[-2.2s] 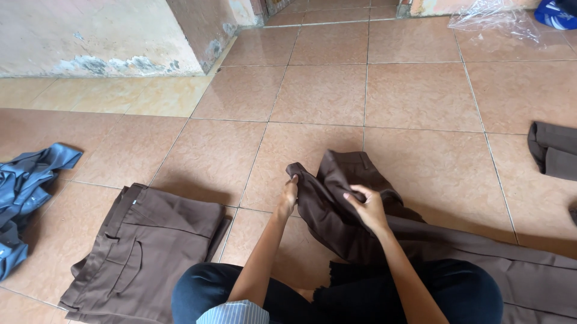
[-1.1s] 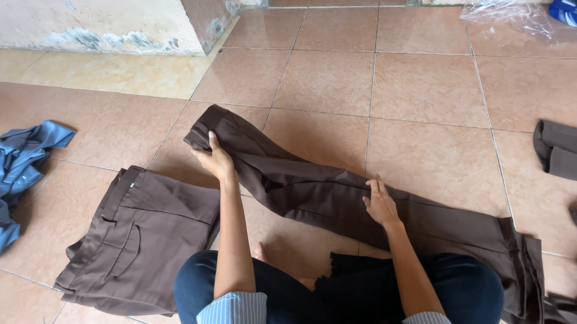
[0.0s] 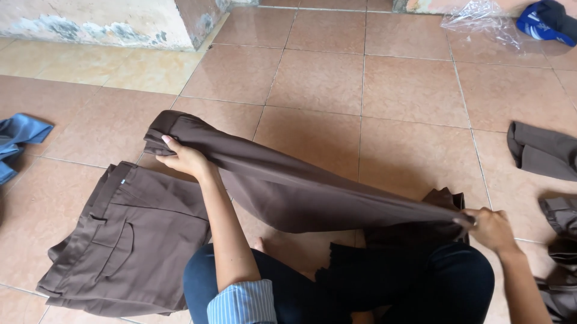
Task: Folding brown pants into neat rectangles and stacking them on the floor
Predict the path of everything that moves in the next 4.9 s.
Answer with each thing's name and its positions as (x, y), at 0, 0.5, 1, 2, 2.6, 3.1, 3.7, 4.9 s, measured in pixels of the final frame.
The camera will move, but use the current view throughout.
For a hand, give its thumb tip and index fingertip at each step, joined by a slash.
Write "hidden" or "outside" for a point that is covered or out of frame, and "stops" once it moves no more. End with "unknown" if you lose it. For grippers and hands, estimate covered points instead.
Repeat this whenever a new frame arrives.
brown pants: (347, 200) (415, 187) (404, 120) (372, 186) (392, 193) (405, 185) (391, 196) (399, 203)
left hand: (163, 139)/(162, 141) (231, 137)/(231, 134) (221, 128)/(234, 118) (333, 205)/(314, 192) (335, 203)/(317, 191) (337, 204)/(318, 192) (336, 206)/(319, 193) (342, 208)/(322, 193)
right hand: (453, 222)/(461, 217) (543, 191)/(556, 186) (553, 192)/outside (520, 214)/(516, 237) (560, 262)/outside outside outside outside

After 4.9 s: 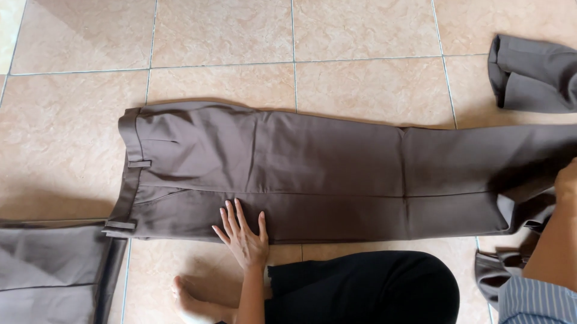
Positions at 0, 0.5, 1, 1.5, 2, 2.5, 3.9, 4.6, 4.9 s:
left hand: (263, 215)/(235, 201) (260, 213)/(233, 201) (261, 215)/(234, 203) (264, 215)/(234, 201) (263, 212)/(233, 198) (257, 210)/(241, 195) (278, 165)/(273, 140) (259, 189)/(247, 169) (223, 210)/(195, 195)
right hand: (573, 159)/(566, 154) (457, 200)/(466, 178) (338, 201)/(331, 178) (405, 158)/(412, 133) (410, 179)/(421, 157) (256, 206)/(250, 184) (261, 200)/(250, 185) (263, 198)/(251, 181) (266, 204)/(254, 185)

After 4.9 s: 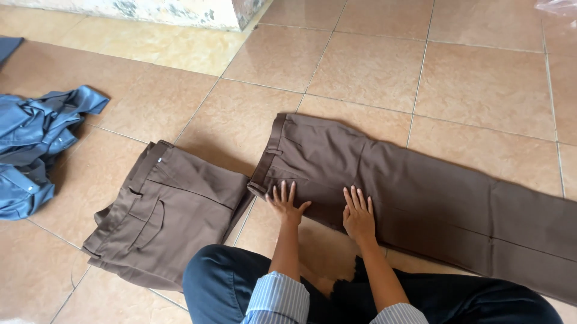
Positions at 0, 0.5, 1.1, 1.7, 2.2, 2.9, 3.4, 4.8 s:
brown pants: (424, 200) (424, 200) (424, 200) (424, 200) (424, 200) (424, 200) (418, 197) (364, 185)
left hand: (311, 202)/(294, 184) (326, 218)/(320, 197) (333, 216)/(331, 192) (297, 186)/(282, 169) (339, 207)/(325, 187) (365, 216)/(352, 192) stops
right hand: (348, 207)/(344, 188) (349, 221)/(360, 204) (348, 223)/(358, 206) (348, 220)/(357, 204) (354, 218)/(364, 213) (558, 276)/outside outside (382, 197)/(382, 182)

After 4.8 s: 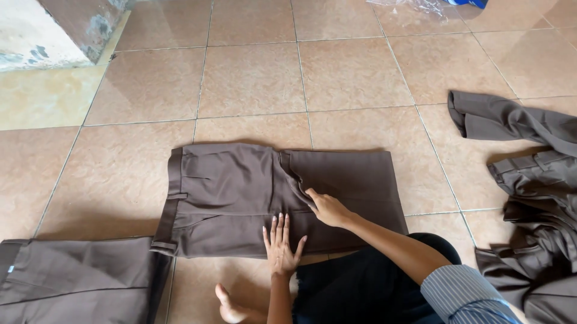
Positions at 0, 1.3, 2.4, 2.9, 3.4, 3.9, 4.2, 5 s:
brown pants: (293, 200) (325, 193) (277, 189) (283, 187) (278, 195) (302, 183) (295, 174) (311, 195)
left hand: (306, 237)/(285, 216) (295, 239)/(284, 221) (239, 206)/(233, 210) (258, 207)/(236, 192) (263, 218)/(238, 215) (230, 182)/(250, 168) (198, 195)/(224, 166) (255, 219)/(224, 218)
right hand: (314, 207)/(309, 192) (411, 142)/(414, 143) (305, 197)/(304, 177) (288, 212)/(280, 197) (310, 170)/(317, 166) (357, 177)/(346, 182) (372, 158)/(364, 172) (335, 168)/(340, 155)

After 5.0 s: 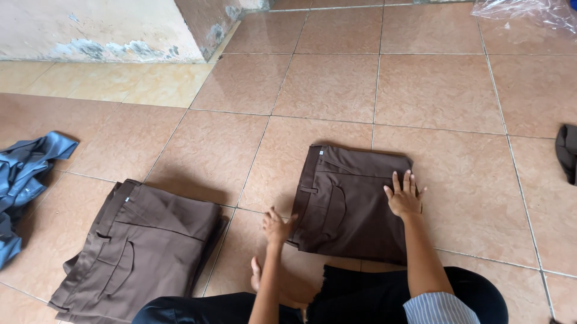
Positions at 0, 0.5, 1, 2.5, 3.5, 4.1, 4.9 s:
brown pants: (353, 205) (360, 208) (364, 215) (138, 272) (192, 235) stops
left hand: (297, 215)/(272, 206) (331, 216)/(297, 206) (327, 227)/(315, 218) (178, 258)/(158, 243) (301, 214)/(297, 200) (395, 232)/(387, 219) (462, 272)/(468, 227)
right hand: (386, 185)/(395, 174) (397, 191)/(419, 183) (398, 207)/(413, 204) (204, 286)/(205, 269) (337, 229)/(330, 223) (542, 223)/(531, 211) outside

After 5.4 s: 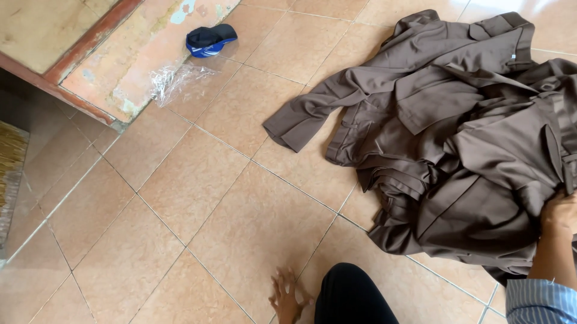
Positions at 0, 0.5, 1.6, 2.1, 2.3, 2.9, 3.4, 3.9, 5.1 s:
brown pants: (505, 157) (525, 158) (309, 226) (251, 294) (279, 266) (296, 252) (280, 269) outside outside
left hand: (313, 301)/(289, 268) (312, 297)/(290, 264) outside outside outside outside outside outside outside
right hand: (565, 187)/(573, 191) (532, 211)/(525, 218) (291, 280)/(289, 256) (258, 273)/(242, 257) (253, 269)/(246, 263) outside/(299, 304) (272, 320)/(280, 302) outside outside

